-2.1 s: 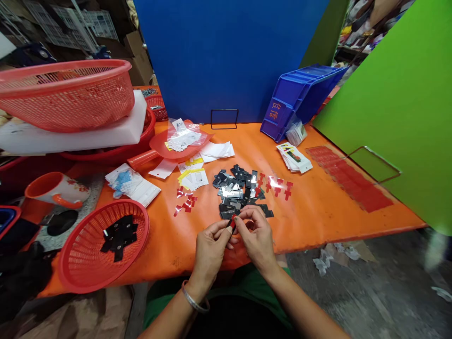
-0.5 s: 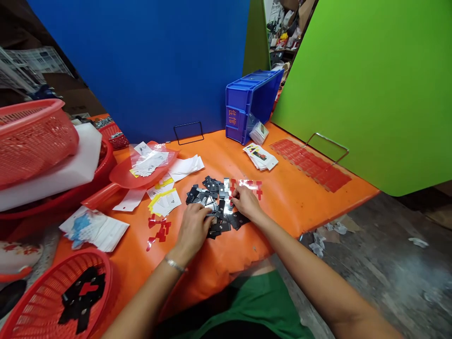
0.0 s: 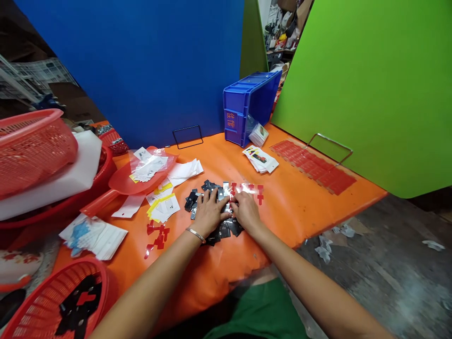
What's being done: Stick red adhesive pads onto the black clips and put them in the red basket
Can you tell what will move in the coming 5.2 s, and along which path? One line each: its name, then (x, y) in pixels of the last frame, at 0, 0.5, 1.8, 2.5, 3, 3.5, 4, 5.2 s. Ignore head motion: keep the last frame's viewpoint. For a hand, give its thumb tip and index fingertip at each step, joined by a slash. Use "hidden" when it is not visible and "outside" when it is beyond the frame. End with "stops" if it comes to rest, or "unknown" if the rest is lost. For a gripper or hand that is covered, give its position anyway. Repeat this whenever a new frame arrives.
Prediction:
flat black clip: hidden hidden (171, 272) (175, 273) (192, 282) (191, 281) (192, 281) (193, 277)
red adhesive pad: (234, 197) (242, 195) (213, 268) (206, 272) (196, 280) (196, 280) (197, 279) (197, 275)
left hand: (231, 213)/(230, 196) (232, 214)/(230, 196) (158, 267)/(158, 261) (179, 274)/(177, 252) (197, 286)/(196, 272) (196, 287)/(196, 268) (197, 286)/(197, 268) (194, 281)/(196, 269)
right hand: (234, 202)/(232, 203) (242, 196)/(244, 198) (208, 272)/(219, 265) (199, 277)/(211, 269) (192, 279)/(201, 273) (193, 281)/(203, 274) (193, 280)/(202, 275) (197, 282)/(199, 280)

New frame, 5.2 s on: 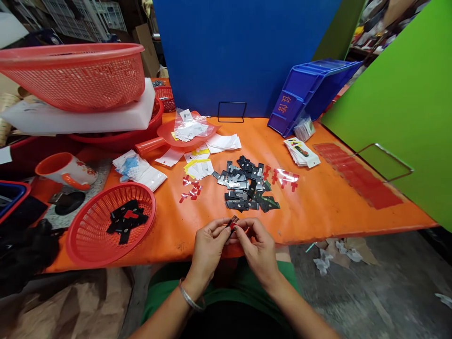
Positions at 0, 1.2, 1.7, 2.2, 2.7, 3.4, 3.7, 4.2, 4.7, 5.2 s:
flat black clip: (232, 224) (239, 227) (183, 221) (132, 216) stops
red adhesive pad: (233, 225) (241, 225) (186, 220) (132, 216) stops
flat black clip: hidden hidden hidden hidden hidden hidden hidden (224, 173) (216, 178) (205, 225)
red adhesive pad: hidden hidden hidden hidden (277, 173) (277, 172) (284, 171) (287, 195) (263, 209) (237, 224)
right hand: (238, 228)/(238, 227) (244, 218)/(248, 213) (280, 197)/(276, 199) (296, 184)/(291, 184) (278, 178)/(277, 178) (280, 176)/(278, 177) (287, 173)/(287, 174) (288, 194)/(293, 195) (264, 208)/(269, 207) (236, 223)/(241, 221)

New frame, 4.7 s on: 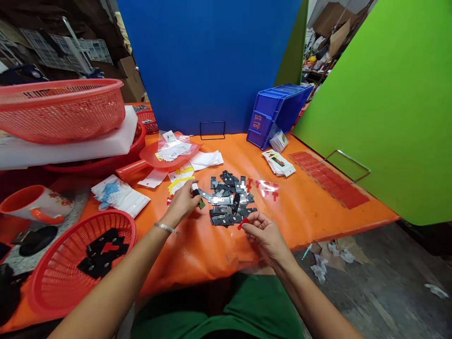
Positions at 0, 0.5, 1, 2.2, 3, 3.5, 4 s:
flat black clip: (198, 197) (188, 248) (204, 245) stops
red adhesive pad: (242, 224) (218, 243) (207, 247) stops
left hand: (199, 196)/(199, 182) (190, 246)/(191, 249) (208, 256)/(209, 244) stops
right hand: (243, 223)/(249, 221) (217, 242)/(223, 239) (211, 243)/(215, 241) (208, 244)/(212, 243) stops

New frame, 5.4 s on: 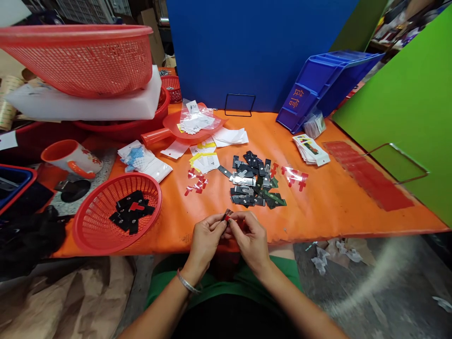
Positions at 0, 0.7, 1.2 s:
flat black clip: (227, 216) (232, 216) (236, 218)
left hand: (232, 220)/(231, 215) (237, 220)/(237, 216) (241, 221)/(239, 216)
right hand: (232, 221)/(231, 220) (239, 211)/(240, 216) (239, 210)/(243, 215)

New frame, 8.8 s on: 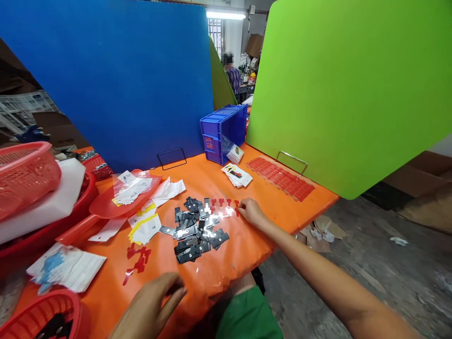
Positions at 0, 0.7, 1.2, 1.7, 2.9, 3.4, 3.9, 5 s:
flat black clip: hidden hidden hidden hidden (179, 211) (165, 207) (159, 277) (164, 274)
red adhesive pad: (237, 206) (236, 204) (237, 203) (210, 198) (208, 238) (213, 240) (205, 246) (181, 261)
left hand: (183, 292)/(184, 298) (234, 226)/(233, 209) (235, 227)/(233, 210) (194, 207)/(195, 206) (179, 205)/(177, 208) (166, 210)/(168, 205) (159, 276)/(160, 272) (166, 276)/(166, 276)
right hand: (242, 208)/(240, 210) (239, 209)/(238, 212) (239, 209)/(237, 209) (212, 193)/(216, 193) (207, 236)/(216, 237) (213, 236)/(221, 236) (203, 242)/(211, 241) (177, 262)/(189, 258)

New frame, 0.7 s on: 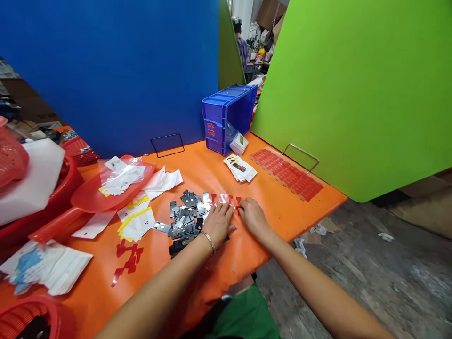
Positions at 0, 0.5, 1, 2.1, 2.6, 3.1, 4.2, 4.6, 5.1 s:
flat black clip: hidden hidden hidden (174, 205) (158, 203) (150, 281) (155, 281) (174, 278) (172, 278)
red adhesive pad: (238, 202) (241, 202) (213, 204) (208, 246) (213, 247) (203, 254) (175, 273) (172, 282) (173, 282)
left hand: (235, 226)/(235, 207) (235, 227)/(234, 208) (192, 204)/(192, 203) (175, 199)/(172, 201) (159, 206)/(161, 201) (150, 280)/(151, 275) (158, 284)/(158, 282) (179, 288)/(178, 272) (178, 289)/(178, 272)
right hand: (241, 207)/(239, 210) (242, 209)/(240, 209) (216, 198)/(221, 198) (207, 244)/(216, 243) (213, 243)/(221, 242) (201, 250)/(210, 247) (171, 275)/(185, 266) (175, 278)/(182, 274) (177, 277)/(182, 274)

